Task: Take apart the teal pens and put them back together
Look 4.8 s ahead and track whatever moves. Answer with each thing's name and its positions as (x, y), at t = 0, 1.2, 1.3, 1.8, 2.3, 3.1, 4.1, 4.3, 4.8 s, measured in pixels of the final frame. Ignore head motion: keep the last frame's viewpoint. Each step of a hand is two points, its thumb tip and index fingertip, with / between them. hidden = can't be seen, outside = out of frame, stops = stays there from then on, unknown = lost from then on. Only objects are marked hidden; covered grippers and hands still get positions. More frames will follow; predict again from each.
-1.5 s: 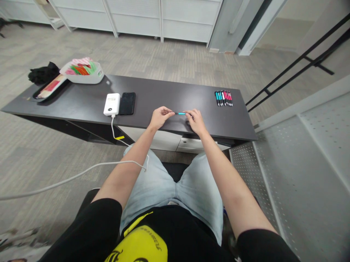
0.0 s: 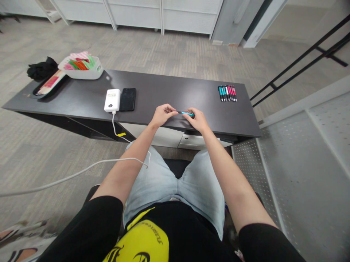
left hand: (181, 113)/(174, 113) (181, 114)/(174, 113) (181, 114)/(174, 113) (180, 113)/(173, 112) (179, 114)/(174, 114) (177, 110)/(176, 115) (167, 108)/(166, 104) (171, 108)/(170, 109) (174, 110)/(173, 110)

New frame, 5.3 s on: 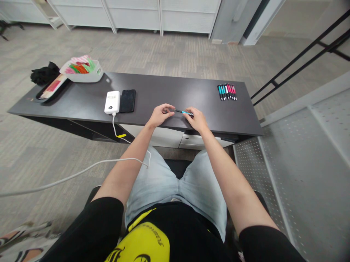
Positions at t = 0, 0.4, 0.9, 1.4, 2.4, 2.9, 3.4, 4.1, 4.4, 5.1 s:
teal pen: (184, 113) (184, 113) (184, 113) (184, 114) (184, 113) (184, 113) (182, 113) (197, 105) (202, 105) (202, 101)
left hand: (175, 114)/(174, 110) (174, 109)/(172, 113) (175, 110)/(173, 115) (175, 110)/(173, 115) (174, 110)/(174, 115) (174, 109)/(173, 114) (173, 109)/(172, 114) (171, 106)/(172, 109) (170, 108)/(171, 110) (174, 111)/(174, 112)
right hand: (182, 113)/(182, 115) (182, 114)/(182, 115) (182, 114)/(182, 115) (182, 114)/(181, 115) (182, 115)/(181, 116) (182, 115)/(181, 114) (181, 114)/(180, 116) (198, 102)/(208, 101) (206, 99)/(210, 99) (202, 101)/(207, 103)

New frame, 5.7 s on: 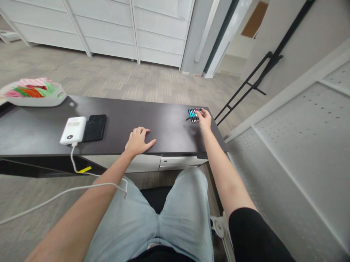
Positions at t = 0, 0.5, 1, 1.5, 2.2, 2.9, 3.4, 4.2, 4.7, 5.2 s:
teal pen: (193, 115) (189, 114) (189, 115) (185, 115) (187, 115) (183, 114) (188, 114) stops
right hand: (195, 111)/(197, 111) (188, 111)/(187, 110) (188, 112)/(188, 110) (188, 116)/(188, 118) (186, 116)/(186, 118) (183, 118)/(183, 120) (188, 118)/(188, 118) (171, 136)/(175, 124) (169, 136)/(173, 125) (170, 136)/(172, 126)

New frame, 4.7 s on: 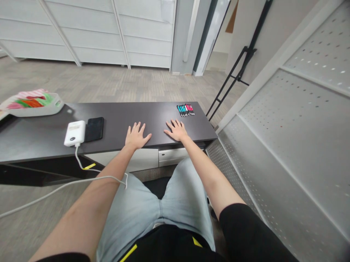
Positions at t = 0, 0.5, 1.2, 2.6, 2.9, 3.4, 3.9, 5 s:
bunch of teal, pink and white pens: (186, 110) (186, 110) (186, 110) (120, 111) (120, 115) (115, 117) stops
right hand: (163, 130)/(166, 121) (164, 130)/(166, 122) (166, 129)/(167, 123) (120, 116)/(120, 109) (117, 116)/(123, 108) (117, 121)/(119, 117) (116, 120)/(119, 115) (116, 118)/(118, 121)

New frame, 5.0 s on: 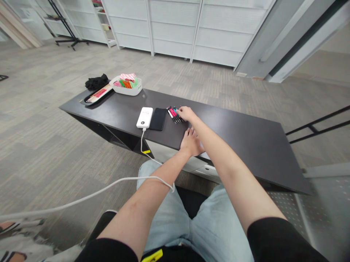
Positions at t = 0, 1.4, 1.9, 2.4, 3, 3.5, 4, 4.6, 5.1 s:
teal pen: (178, 111) (216, 111) (231, 139) (230, 142) (215, 141) (218, 140) stops
black pen grip section: hidden (211, 117) (221, 141) (221, 141) (211, 137) stops
small silver pen tip: hidden (209, 120) (217, 143) hidden hidden hidden (213, 135) stops
left hand: (207, 147)/(203, 134) (208, 145)/(204, 130) (204, 140)/(205, 130) (217, 141)/(216, 142) (211, 131)/(212, 134) (214, 129)/(213, 133) (213, 129)/(212, 133) stops
right hand: (176, 113)/(176, 116) (212, 113)/(220, 102) (221, 137)/(231, 131) (222, 139)/(232, 142) (214, 140)/(212, 146) (214, 140)/(214, 144) stops

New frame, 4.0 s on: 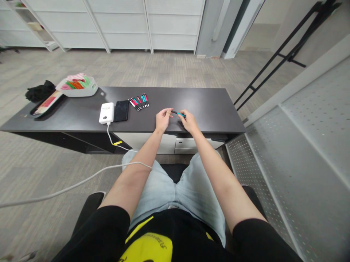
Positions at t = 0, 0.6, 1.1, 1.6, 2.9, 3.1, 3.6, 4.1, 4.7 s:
small silver pen tip: (171, 111) (171, 111) (171, 112) hidden (163, 110) stops
left hand: (172, 106)/(173, 110) (172, 106)/(172, 113) (172, 107)/(172, 112) (165, 106)/(164, 107) (181, 107)/(181, 111) (180, 108)/(181, 110) (180, 108)/(179, 110) stops

